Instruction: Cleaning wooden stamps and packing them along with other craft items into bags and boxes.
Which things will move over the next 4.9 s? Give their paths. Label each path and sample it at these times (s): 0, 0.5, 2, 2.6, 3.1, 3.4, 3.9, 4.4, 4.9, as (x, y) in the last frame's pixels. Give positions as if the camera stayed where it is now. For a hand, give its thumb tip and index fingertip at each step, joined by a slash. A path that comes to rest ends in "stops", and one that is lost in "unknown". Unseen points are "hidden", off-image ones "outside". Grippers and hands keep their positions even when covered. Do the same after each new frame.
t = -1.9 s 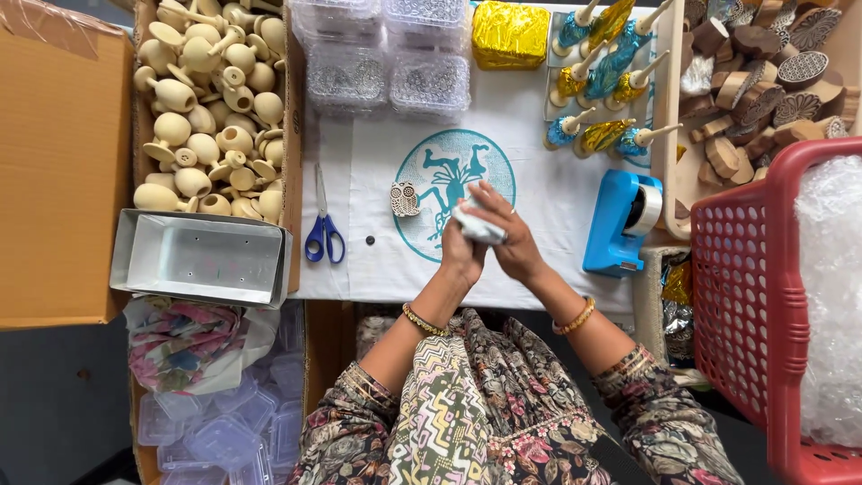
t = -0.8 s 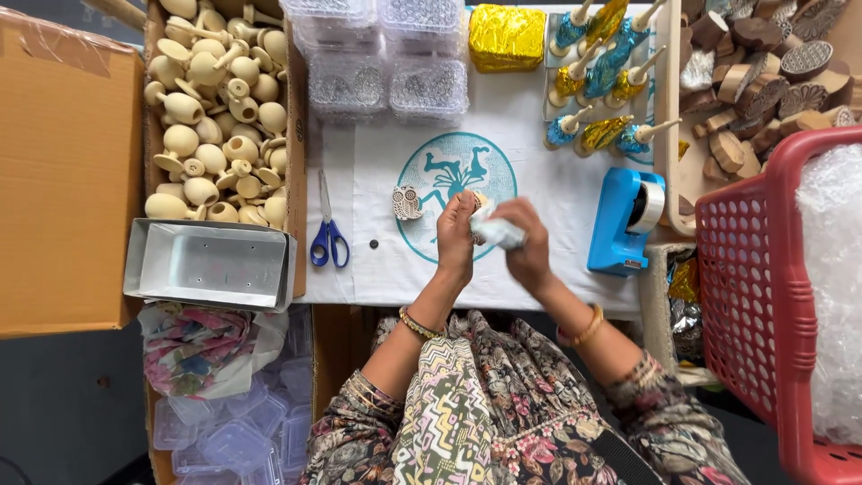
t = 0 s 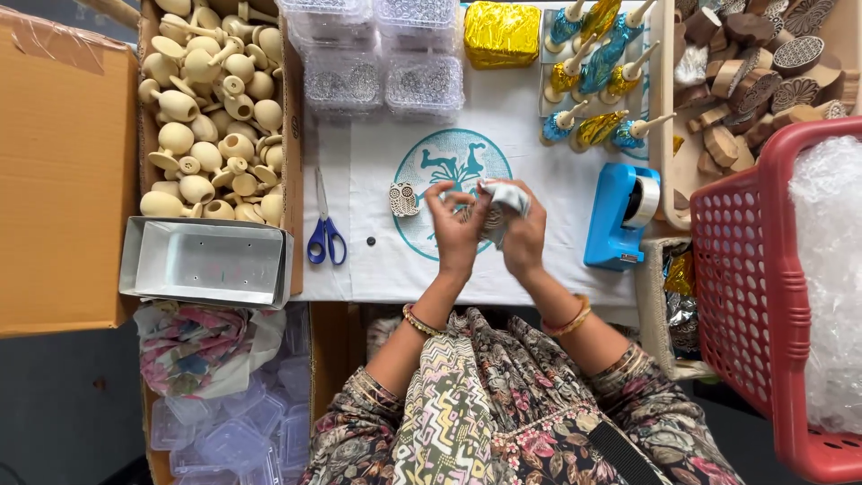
pale blue wiping cloth: (506, 202) (508, 196) (493, 219) (541, 172) (475, 229) (543, 176) (484, 196) (491, 218) (506, 228)
oval carved wooden stamp: (490, 218) (494, 234) hidden (473, 218) (478, 205) (489, 221) (470, 221) (478, 214) (455, 211)
left hand: (485, 198)/(455, 184) (490, 197)/(486, 205) (469, 198)/(470, 187) (461, 200)/(482, 191) (464, 195)/(485, 188) (471, 195)/(498, 191) (455, 191)/(470, 201) (460, 189)/(483, 202) (431, 185)/(453, 194)
right hand: (499, 202)/(491, 187) (500, 191)/(481, 182) (494, 213)/(473, 197) (525, 169)/(525, 146) (474, 221)/(470, 200) (529, 172)/(534, 164) (474, 195)/(477, 183) (487, 210)/(486, 198) (493, 225)/(492, 213)

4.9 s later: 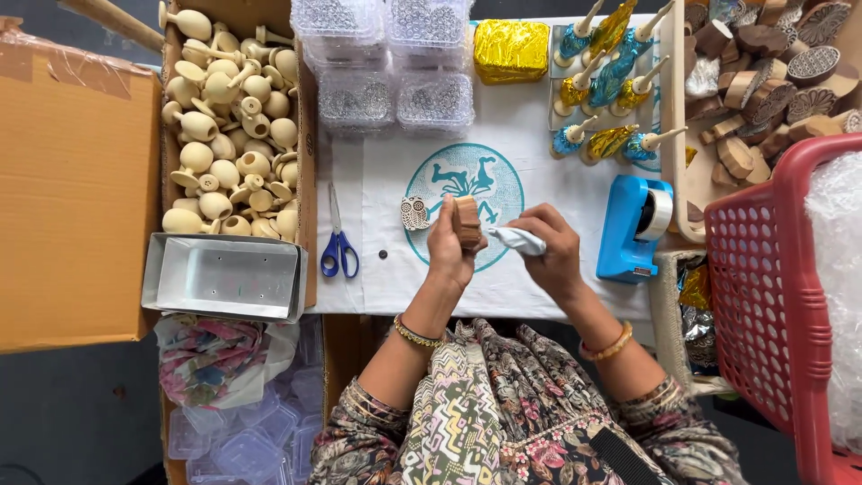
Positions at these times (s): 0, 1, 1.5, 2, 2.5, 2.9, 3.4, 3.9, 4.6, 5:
pale blue wiping cloth: (519, 240) (510, 231) (498, 245) (509, 231) (538, 219) (574, 229) stops
oval carved wooden stamp: (467, 222) (496, 249) (483, 240) (491, 243) (453, 229) (480, 223) (510, 202) (491, 215) (516, 200) (516, 200)
left hand: (443, 197)/(465, 205) (477, 212)/(501, 218) (471, 208)/(486, 212) (472, 216)/(489, 217) (426, 207)/(457, 211) (442, 212)/(461, 216) (437, 252)/(436, 248) (226, 336)/(229, 333) (328, 382)/(321, 373) (343, 380)/(344, 369)
right hand: (506, 237)/(505, 226) (500, 227)/(504, 214) (503, 242)/(502, 227) (501, 236)/(498, 223) (531, 240)/(524, 203) (471, 246)/(474, 201) (496, 218)/(518, 181) (487, 235)/(487, 197) (522, 242)/(522, 206) (545, 258)/(548, 223)

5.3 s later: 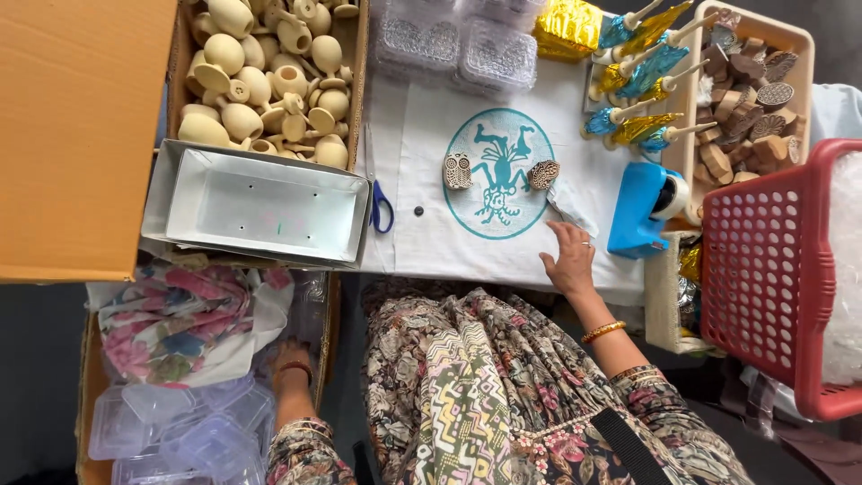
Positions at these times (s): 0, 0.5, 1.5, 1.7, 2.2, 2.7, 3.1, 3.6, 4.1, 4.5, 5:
oval carved wooden stamp: (543, 174) (543, 174) (564, 163) (581, 150) (543, 163) (576, 182) (567, 162) (554, 154) (544, 159) stops
owl-shaped wooden stamp: (457, 171) (457, 171) (457, 171) (457, 171) (457, 171) (457, 171) (457, 171) (457, 171) (486, 134) (512, 131) (542, 151)
clear hinged plastic box: hidden (301, 355) (529, 141) (525, 135) (560, 118) (561, 148) (547, 137) (540, 131) (536, 138) stops
left hand: (303, 367)/(307, 345) (290, 345)/(271, 327) (500, 160)/(486, 144) (507, 172)/(485, 137) (529, 164)/(540, 116) (534, 188)/(547, 175) (525, 200)/(537, 142) (522, 199)/(529, 144) (464, 181)/(478, 143) (475, 168)/(487, 116) (503, 177)/(520, 144)
right hand: (542, 256)/(550, 221) (532, 247)/(536, 217) (556, 184)/(554, 156) (558, 155)/(579, 141) (538, 170)/(532, 157) (554, 193)/(566, 178) (554, 170)/(573, 148) (546, 167)/(558, 148) (540, 172)/(557, 153) (548, 167)/(566, 146) (558, 178)/(569, 159)

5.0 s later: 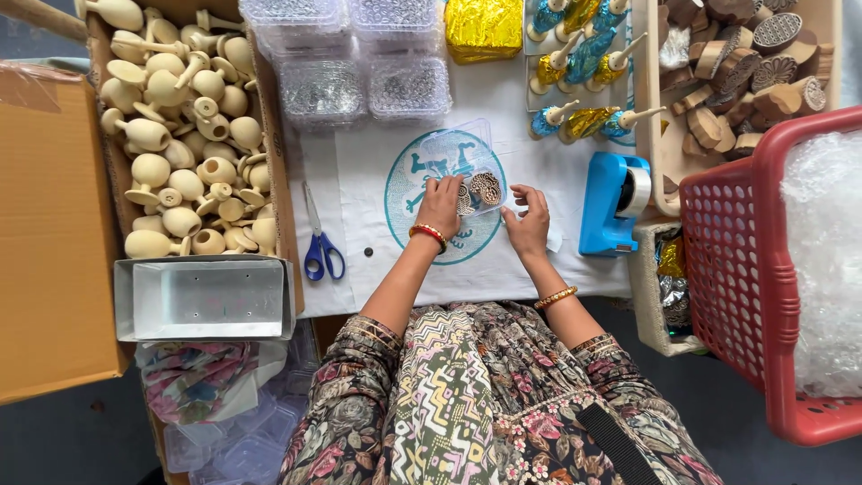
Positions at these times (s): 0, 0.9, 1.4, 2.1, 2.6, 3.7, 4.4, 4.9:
oval carved wooden stamp: (486, 189) (478, 185) (470, 185) (476, 179) (457, 200) (454, 198) (450, 199) (456, 202)
left hand: (451, 212)/(461, 176) (441, 213)/(445, 188) (448, 238)/(454, 208) (459, 230)/(456, 185) (453, 219)/(452, 188) (438, 201)/(446, 173) (429, 205)/(443, 184) (440, 213)/(459, 185)
right hand: (503, 210)/(512, 188) (483, 193)/(480, 176) (469, 200)/(468, 171) (484, 183)/(487, 168) (469, 195)/(470, 179) (466, 209)/(467, 190) (482, 206)/(484, 191) (481, 207)/(482, 187)

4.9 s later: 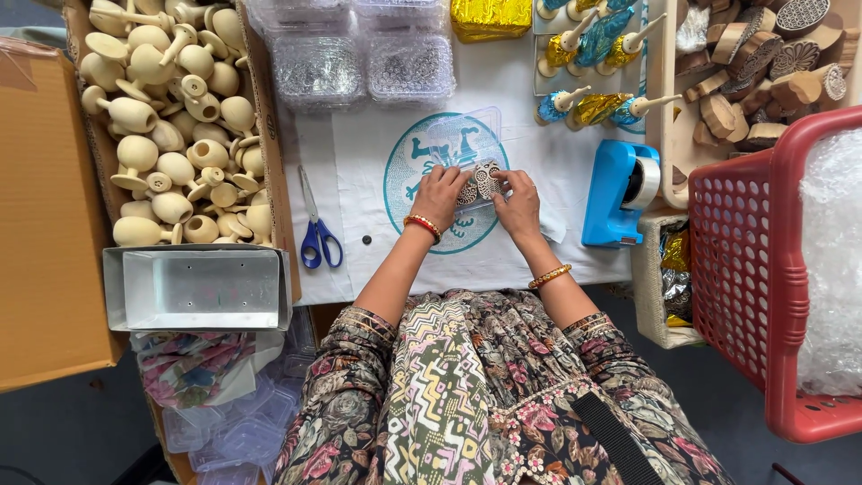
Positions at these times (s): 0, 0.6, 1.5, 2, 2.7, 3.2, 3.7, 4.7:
left hand: (449, 202)/(470, 173) (468, 203)/(458, 178) (434, 192)/(434, 175) (451, 201)/(442, 178) (447, 201)/(444, 185) (431, 183)/(426, 150) (452, 174)/(455, 151) (442, 232)/(461, 202)
right hand: (492, 197)/(494, 176) (493, 194)/(493, 174) (497, 193)/(503, 168) (486, 203)/(485, 177) (479, 214)/(474, 195) (478, 219)/(472, 191) (511, 200)/(529, 161) (503, 212)/(486, 190)

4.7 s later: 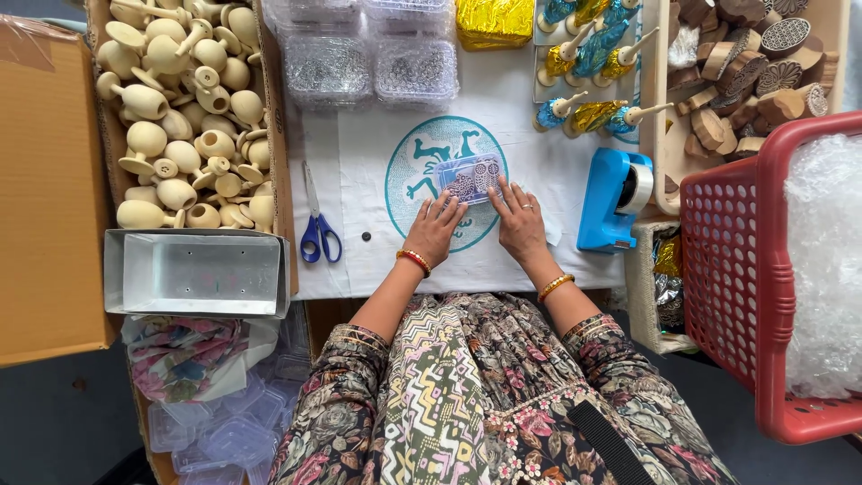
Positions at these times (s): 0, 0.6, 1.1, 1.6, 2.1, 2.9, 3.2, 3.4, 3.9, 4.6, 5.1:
clear hinged plastic box: (471, 179) (484, 180) (494, 188) stops
piece of clear bubble wrap: hidden hidden hidden hidden (614, 241) (504, 219) (461, 213) (460, 209) (483, 219) (503, 227) (495, 225)
left hand: (445, 231)/(465, 202) (462, 213)/(469, 181) (479, 203)/(487, 172) (546, 223)/(553, 198) (564, 229)/(569, 208) (503, 206)/(492, 191) (447, 197)/(436, 186) (457, 203)/(443, 188) (421, 206)/(420, 187) (478, 262)/(494, 245) (502, 254)/(488, 235)
right hand: (505, 213)/(489, 190) (751, 216)/(786, 196) outside unknown

